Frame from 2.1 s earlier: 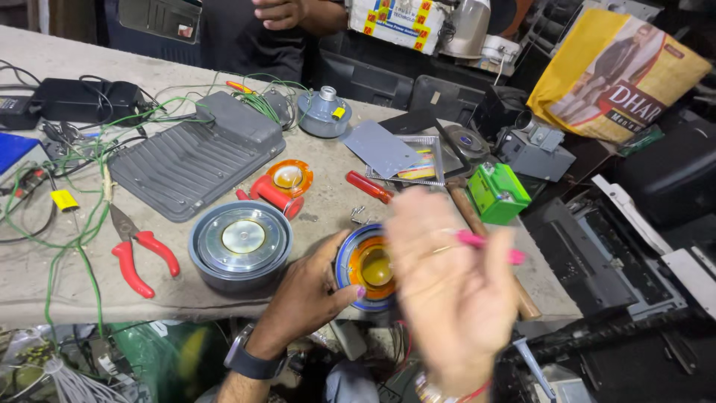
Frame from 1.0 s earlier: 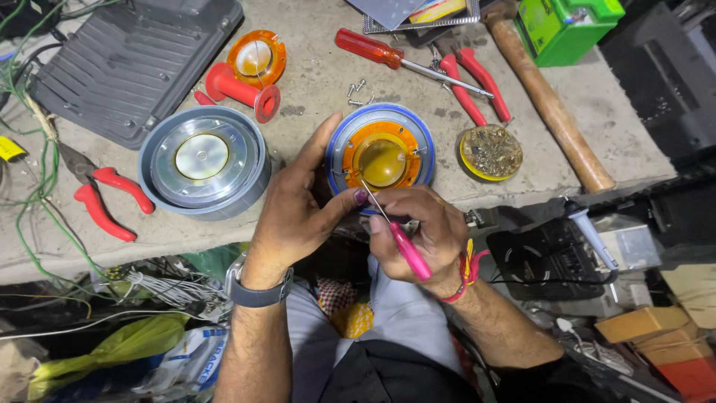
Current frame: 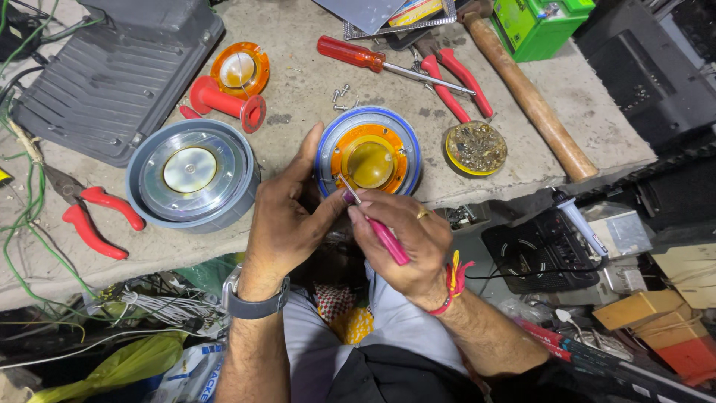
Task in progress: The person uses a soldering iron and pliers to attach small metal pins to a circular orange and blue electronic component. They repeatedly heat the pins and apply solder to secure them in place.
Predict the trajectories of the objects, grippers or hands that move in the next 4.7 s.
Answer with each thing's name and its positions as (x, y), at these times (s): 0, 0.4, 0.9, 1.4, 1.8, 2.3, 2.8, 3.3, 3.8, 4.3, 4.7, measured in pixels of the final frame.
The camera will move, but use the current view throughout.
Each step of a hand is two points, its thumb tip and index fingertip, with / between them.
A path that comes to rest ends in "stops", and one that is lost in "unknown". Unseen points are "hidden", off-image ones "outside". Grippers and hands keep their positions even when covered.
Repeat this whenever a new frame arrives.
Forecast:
pink-handled screwdriver: (376, 224) (374, 200) (379, 160) (368, 135) (358, 177) (371, 155) (364, 159) (566, 125) (502, 168) (452, 169) (452, 164)
round blue and orange speaker driver: (369, 161) (366, 159) (364, 169) (369, 176) (368, 150) (364, 162) (364, 157) (377, 161) (383, 162) (377, 166) (374, 171)
left hand: (344, 196)/(316, 123) (335, 185)/(322, 131) (340, 189)/(327, 131) (342, 190)/(329, 131) (343, 191)/(325, 132) (344, 192)/(326, 130) (344, 191)/(325, 129) (352, 183)/(336, 131) (350, 120)/(341, 102) (359, 136)/(361, 134) (356, 147)/(350, 148)
right hand: (353, 211)/(367, 199) (356, 190)/(369, 181) (361, 169)/(366, 152) (345, 161)/(354, 137) (360, 181)/(350, 159) (359, 165)/(360, 148) (352, 165)/(356, 150) (541, 117)/(535, 95) (485, 165)/(502, 149) (421, 169)/(439, 146) (412, 166)/(435, 157)

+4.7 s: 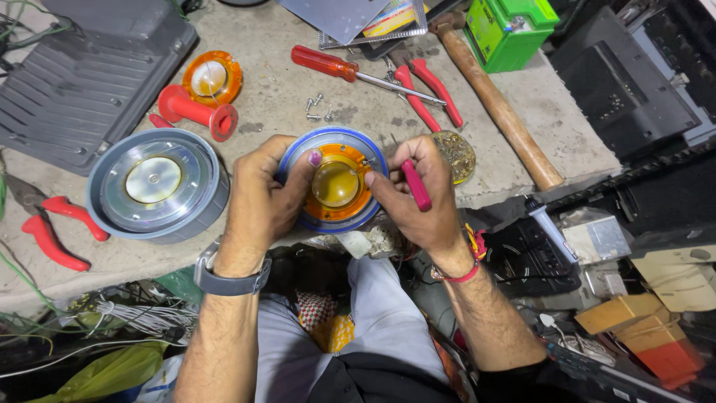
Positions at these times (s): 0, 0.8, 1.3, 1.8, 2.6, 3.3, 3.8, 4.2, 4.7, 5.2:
pink-handled screwdriver: (411, 175) (403, 174) (398, 176) stops
left hand: (316, 158)/(311, 159) (304, 154)/(306, 149) (305, 155)/(303, 149) (283, 152)/(223, 89) (268, 113)/outside (274, 106)/outside (217, 88)/outside (248, 124)/(65, 2) (351, 235)/(262, 141) (348, 225)/(265, 132)
right hand: (372, 177)/(395, 168) (364, 189)/(385, 162) (364, 193)/(384, 162) (359, 195)/(382, 160) stops

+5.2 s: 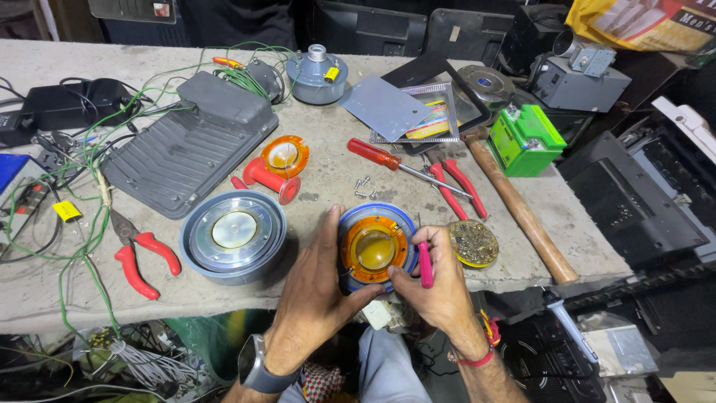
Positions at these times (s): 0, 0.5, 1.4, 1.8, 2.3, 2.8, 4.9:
pink-handled screwdriver: (424, 254) (429, 254) (436, 254) (434, 252) (433, 252) (429, 260) outside
left hand: (381, 295)/(329, 208) (348, 240)/(347, 217) (356, 227)/(354, 219) (354, 224)/(353, 221) (355, 233)/(352, 227) (354, 211)/(354, 205) (337, 222)/(344, 210)
right hand: (389, 271)/(414, 241) (396, 264)/(417, 241) (401, 255)/(420, 244) (402, 253)/(419, 241) (402, 255)/(418, 242) (399, 257)/(417, 246) outside

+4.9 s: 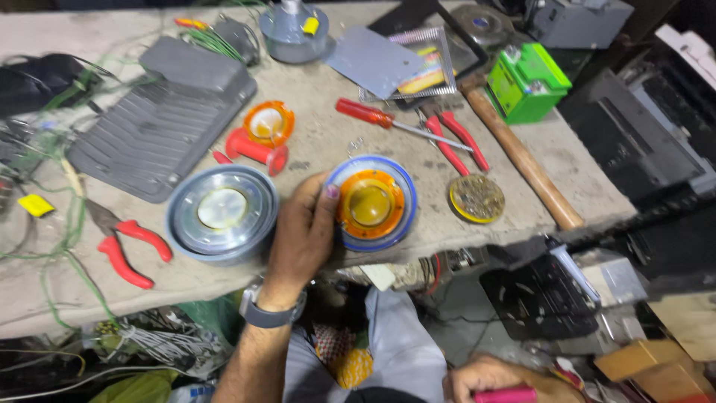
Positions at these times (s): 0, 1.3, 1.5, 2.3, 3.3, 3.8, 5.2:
pink-handled screwdriver: (492, 396) (426, 288) (397, 273) (376, 263) (387, 261) (584, 171) (554, 148)
left hand: (334, 188)/(340, 175) (339, 225)/(318, 185) (345, 238)/(321, 198) (335, 225)/(330, 216) stops
right hand: outside (413, 283)/(415, 266) (384, 267)/(395, 261) (369, 258)/(367, 249) (379, 257)/(385, 248) (570, 168)/(563, 166) (541, 144)/(551, 142)

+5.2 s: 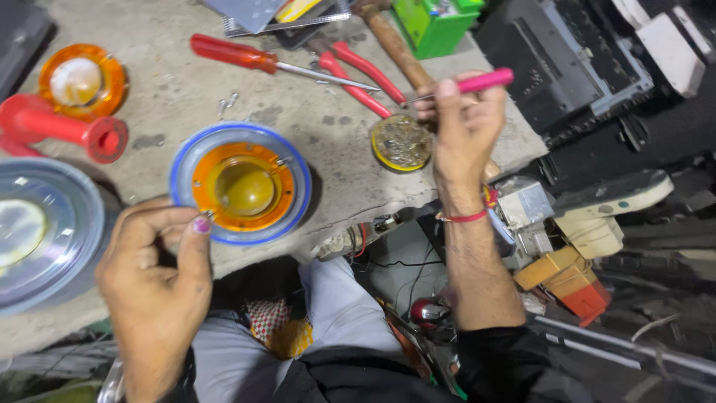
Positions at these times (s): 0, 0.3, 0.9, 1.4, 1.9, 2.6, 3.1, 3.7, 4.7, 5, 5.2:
pink-handled screwdriver: (461, 86) (375, 230) (270, 241) (247, 240) (326, 229) (292, 194) (251, 181) (345, 69) (416, 3) (362, 41) (365, 22)
left hand: (201, 218)/(188, 213) (199, 215)/(188, 206) (196, 216)/(186, 206) (195, 217)/(185, 206) (198, 210)/(186, 200) stops
right hand: (447, 83)/(459, 79) (345, 225)/(369, 209) (250, 239)/(264, 234) (254, 250)/(250, 254) (293, 223)/(319, 181) (238, 176)/(205, 192) (194, 179)/(177, 153) (316, 55)/(331, 34) (329, 18)/outside (326, 41)/outside (331, 54)/(341, 25)

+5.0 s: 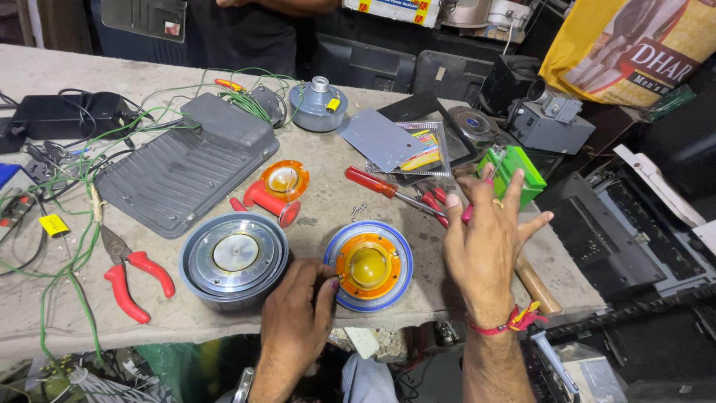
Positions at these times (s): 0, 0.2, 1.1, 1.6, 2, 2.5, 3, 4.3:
pink-handled screwdriver: (474, 201) (476, 191) (473, 192) (478, 181) (482, 181) (460, 195) (269, 258) outside
left hand: (333, 282)/(327, 271) (333, 282)/(329, 272) (334, 282)/(327, 272) (333, 282)/(328, 272) (334, 281)/(329, 272) (333, 283)/(328, 273) (290, 292)/(265, 260) (265, 291)/(255, 291)
right hand: (451, 197)/(466, 177) (449, 204)/(458, 189) (448, 209)/(455, 193) (442, 189)/(454, 159) (445, 191)/(456, 158) (438, 191)/(449, 153) (239, 280)/(231, 184) (201, 388)/(178, 360)

